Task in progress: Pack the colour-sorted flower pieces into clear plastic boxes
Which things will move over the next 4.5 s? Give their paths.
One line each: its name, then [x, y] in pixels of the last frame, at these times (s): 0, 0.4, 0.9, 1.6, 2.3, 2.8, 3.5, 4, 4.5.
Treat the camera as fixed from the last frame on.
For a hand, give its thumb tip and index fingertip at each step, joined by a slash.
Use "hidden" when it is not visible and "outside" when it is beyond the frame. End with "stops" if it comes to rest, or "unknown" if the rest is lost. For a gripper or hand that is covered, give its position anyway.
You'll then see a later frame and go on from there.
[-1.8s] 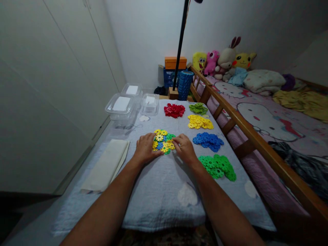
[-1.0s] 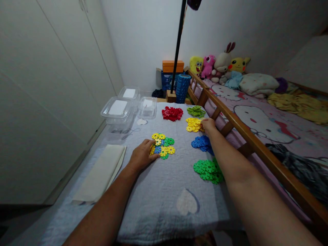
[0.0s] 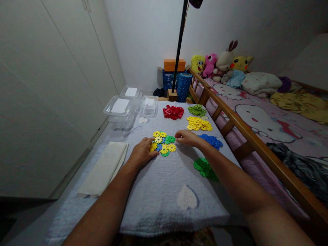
green flower piece: [172, 139] [171, 138] [193, 142] [216, 162] [218, 163] hidden hidden hidden hidden
yellow flower piece: [172, 148] [172, 148] [172, 148] [172, 148] [172, 148] [173, 147] [198, 125] [203, 126] [207, 126]
right hand: [178, 141]/[175, 140] [172, 143]/[170, 138] [195, 142]/[193, 142] [218, 162]/[217, 162] [216, 165]/[212, 160] [176, 150]/[173, 146] [198, 127]/[197, 126] unknown

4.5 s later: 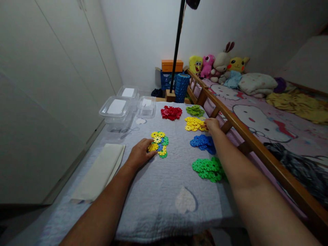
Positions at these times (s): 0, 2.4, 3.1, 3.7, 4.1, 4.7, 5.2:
yellow flower piece: [161, 135] [202, 120] hidden hidden hidden hidden hidden
green flower piece: hidden [161, 134] [161, 133] [177, 133] [210, 155] [213, 164] hidden
right hand: [202, 116]/[204, 116] [201, 117]/[200, 116] [162, 134]/[159, 130] [178, 132]/[178, 132] [210, 153]/[211, 151] [212, 164]/[210, 161] [210, 164]/[208, 163]

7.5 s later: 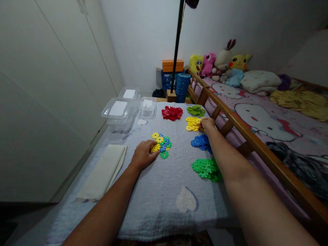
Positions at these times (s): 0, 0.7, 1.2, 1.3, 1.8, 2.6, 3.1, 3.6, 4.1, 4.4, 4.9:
yellow flower piece: [160, 139] [160, 139] [160, 139] [160, 140] [164, 139] [199, 121] [199, 121] hidden hidden hidden hidden

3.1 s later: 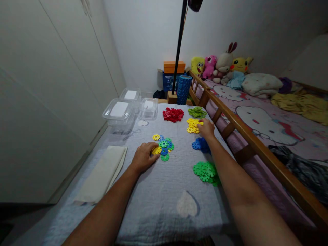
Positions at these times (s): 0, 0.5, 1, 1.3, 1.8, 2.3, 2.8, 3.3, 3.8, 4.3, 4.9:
green flower piece: [163, 143] [163, 143] [163, 143] [163, 144] [164, 144] [165, 144] [170, 143] [205, 154] [219, 166] [222, 167] hidden
right hand: [199, 125]/[197, 122] [168, 148]/[167, 141] [169, 149]/[166, 143] [167, 148]/[162, 140] [167, 147]/[163, 141] [166, 147]/[164, 141] [168, 145]/[167, 144] [205, 151]/[204, 149] [220, 165]/[219, 165] [225, 166]/[223, 165] [205, 165]/[203, 165]

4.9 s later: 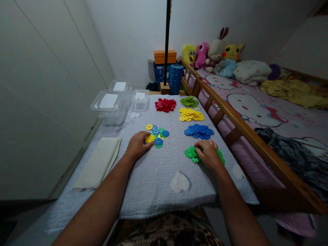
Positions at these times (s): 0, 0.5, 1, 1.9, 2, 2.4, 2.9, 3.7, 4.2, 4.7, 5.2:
blue flower piece: [158, 141] [158, 141] [158, 142] [204, 128] [204, 129] hidden hidden hidden hidden hidden hidden
blue flower piece: [166, 133] [166, 133] [166, 133] [166, 133] [166, 133] [166, 133] [164, 133] [194, 129] [196, 129] hidden hidden
left hand: [153, 143]/[152, 136] [153, 143]/[152, 135] [153, 143]/[152, 136] [153, 143]/[152, 136] [153, 143]/[152, 136] [153, 143]/[152, 136] [154, 144]/[152, 136] [154, 146]/[153, 136] [154, 145]/[153, 136] [159, 147]/[154, 134] [158, 146]/[154, 133]
right hand: [197, 149]/[194, 149] [176, 142]/[173, 140] [157, 146]/[158, 140] [203, 132]/[202, 125] [203, 132]/[203, 125] [189, 130]/[188, 124] [165, 137]/[162, 133] [194, 131]/[192, 128] [196, 130]/[194, 126] [169, 137]/[165, 132] [165, 139]/[162, 137]

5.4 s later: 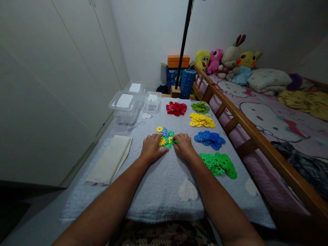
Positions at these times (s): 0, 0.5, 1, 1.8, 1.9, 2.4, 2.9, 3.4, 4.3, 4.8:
green flower piece: [175, 141] [200, 140] [217, 157] hidden hidden hidden hidden hidden hidden hidden
yellow flower piece: [171, 140] [171, 140] [171, 140] [171, 140] [171, 140] [171, 141] [172, 143] [194, 123] hidden hidden
left hand: [167, 149]/[164, 136] [166, 148]/[164, 139] [164, 147]/[163, 139] [163, 147]/[162, 138] [162, 147]/[162, 138] [162, 146]/[162, 139] [163, 146]/[162, 140] [163, 146]/[162, 139] [162, 147]/[162, 138] [156, 147]/[159, 132]
right hand: [175, 144]/[172, 140] [201, 144]/[198, 137] [215, 163]/[210, 155] [176, 150]/[174, 143] [171, 148]/[170, 140] [172, 144]/[170, 139] [170, 146]/[171, 140] [193, 127]/[193, 122] [200, 118]/[203, 114] [160, 146]/[161, 140]

